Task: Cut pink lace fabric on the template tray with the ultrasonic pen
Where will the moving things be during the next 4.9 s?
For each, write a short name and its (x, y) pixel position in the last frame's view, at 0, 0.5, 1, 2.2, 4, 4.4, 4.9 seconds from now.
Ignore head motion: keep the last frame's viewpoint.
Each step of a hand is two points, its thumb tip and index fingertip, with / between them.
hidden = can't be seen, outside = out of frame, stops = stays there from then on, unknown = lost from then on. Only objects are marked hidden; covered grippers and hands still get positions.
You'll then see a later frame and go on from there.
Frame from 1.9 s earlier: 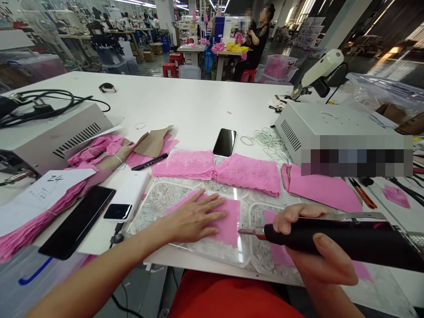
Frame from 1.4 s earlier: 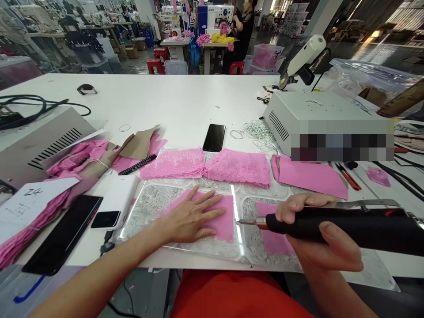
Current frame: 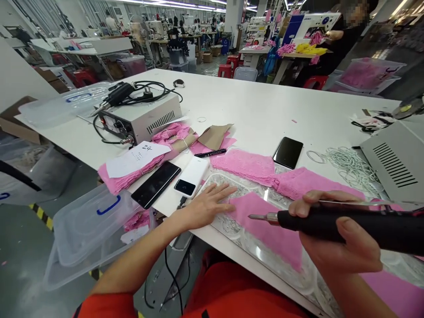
black ultrasonic cutting pen: (351, 225) (334, 220) (297, 206) (285, 205) hidden (360, 197) (346, 190)
left hand: (209, 206)/(232, 211) (209, 203)/(227, 203) (205, 205)/(224, 206) (205, 206)/(223, 207) (220, 213)/(232, 207) (242, 217)/(248, 208) (241, 217)/(248, 209)
right hand: (335, 217)/(328, 197) (320, 213)/(311, 196) (275, 200)/(272, 188) (258, 198)/(259, 195) unknown

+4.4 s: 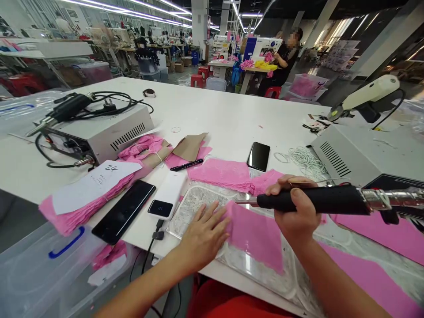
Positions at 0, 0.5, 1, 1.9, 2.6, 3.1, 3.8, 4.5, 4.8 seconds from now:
black ultrasonic cutting pen: (318, 201) (307, 195) (308, 196) (293, 200) (281, 205) (336, 199) (334, 204) (330, 203) (359, 209)
left hand: (225, 232)/(230, 220) (224, 232)/(230, 222) (223, 233)/(230, 223) (211, 242)/(216, 231) (208, 242)/(212, 230) (211, 239)/(218, 227) (220, 235)/(226, 221) stops
right hand: (289, 190)/(289, 185) (279, 187)/(280, 183) (278, 187)/(279, 184) (267, 192)/(269, 191) (253, 197)/(256, 197) (307, 192)/(308, 188) (301, 194)/(301, 189) (297, 192)/(298, 190) (322, 199)/(321, 194)

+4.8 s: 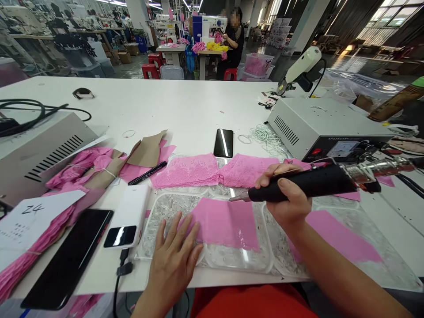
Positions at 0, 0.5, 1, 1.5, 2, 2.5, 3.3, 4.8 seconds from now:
black ultrasonic cutting pen: (306, 183) (306, 182) (347, 190) (356, 193) (359, 202) (376, 218) (390, 225) hidden
left hand: (196, 241)/(201, 225) (198, 241)/(201, 225) (202, 241)/(203, 224) (201, 242)/(204, 225) (204, 245)/(208, 228) (205, 247)/(209, 229) (204, 246)/(210, 229) (254, 256)/(260, 241)
right hand: (277, 180)/(275, 176) (276, 180)/(277, 176) (312, 184)/(310, 180) (320, 187)/(316, 183) (326, 198)/(321, 191) (348, 214)/(336, 204) (355, 222)/(343, 212) unknown

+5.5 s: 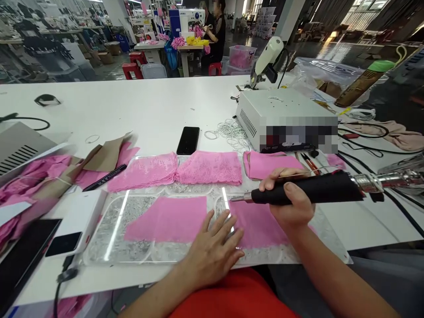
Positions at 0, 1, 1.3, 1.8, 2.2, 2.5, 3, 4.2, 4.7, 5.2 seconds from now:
black ultrasonic cutting pen: (311, 190) (316, 195) (318, 196) (335, 199) (334, 213) (329, 213) (357, 202) (386, 204) (382, 201) (410, 206)
left hand: (241, 250)/(243, 231) (240, 258)/(242, 237) (239, 258)/(242, 238) (241, 263)/(243, 246) (244, 264)/(244, 248) (245, 264)/(245, 248) (235, 230)/(240, 216) (230, 228)/(239, 214) stops
right hand: (284, 185)/(282, 178) (289, 194)/(285, 187) (290, 196)/(286, 188) (304, 199)/(298, 191) (308, 212)/(299, 202) (303, 213)/(297, 205) (329, 194)/(329, 188) (352, 195)/(352, 189) (349, 191)/(350, 187) (370, 194)/(369, 192)

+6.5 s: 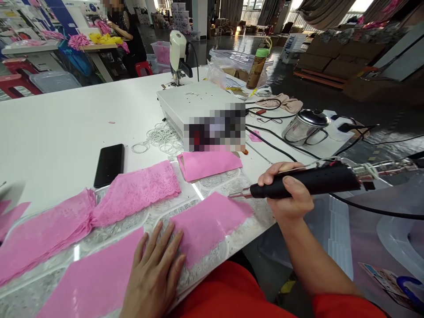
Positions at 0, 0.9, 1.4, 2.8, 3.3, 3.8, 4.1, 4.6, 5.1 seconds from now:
black ultrasonic cutting pen: (308, 182) (346, 191) (349, 195) hidden hidden hidden hidden hidden hidden
pink fabric panel: (207, 223) (207, 223) (207, 223) (116, 289) (110, 293) (83, 317) (84, 317) (23, 304) (11, 260)
left hand: (176, 252)/(183, 231) (177, 252)/(184, 230) (177, 252)/(184, 229) outside outside outside outside outside outside/(7, 280)
right hand: (284, 179)/(284, 174) (313, 186)/(313, 180) (316, 189)/(315, 184) (207, 282)/(210, 269) (154, 237)/(162, 236) (139, 306)/(132, 299) (140, 297)/(139, 301) (78, 235)/(93, 238) (102, 206)/(98, 210)

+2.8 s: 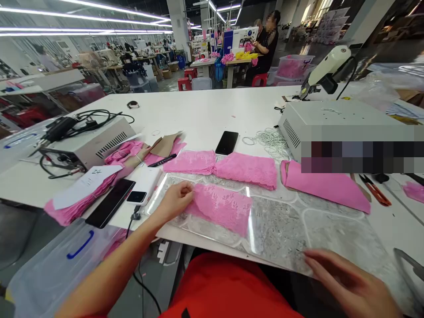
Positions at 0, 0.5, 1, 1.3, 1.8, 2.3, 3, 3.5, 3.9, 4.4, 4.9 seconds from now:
pink fabric panel: (221, 206) (216, 206) (207, 204) (206, 205) (198, 177) (191, 158) (184, 158) stops
sheer pink lace piece: hidden hidden hidden hidden hidden (244, 166) (241, 165) (238, 167) (205, 202) (209, 209) (209, 209)
left hand: (196, 193)/(195, 195) (186, 195)/(185, 197) (176, 203)/(181, 199) (176, 211)/(182, 205) (169, 164)/(172, 170) (177, 166)/(178, 166) (227, 171)/(229, 164) (219, 160)/(220, 166) (183, 197)/(179, 204) (223, 175)/(223, 176) (220, 170)/(221, 176)
right hand: (293, 257)/(291, 254) (244, 198)/(247, 203) (228, 226)/(224, 219) (228, 222)/(225, 225) (221, 164)/(224, 171) (225, 158)/(221, 159) (252, 172)/(251, 179) (257, 172)/(250, 169) (231, 213)/(220, 211) (237, 176)/(235, 178) (234, 173)/(234, 176)

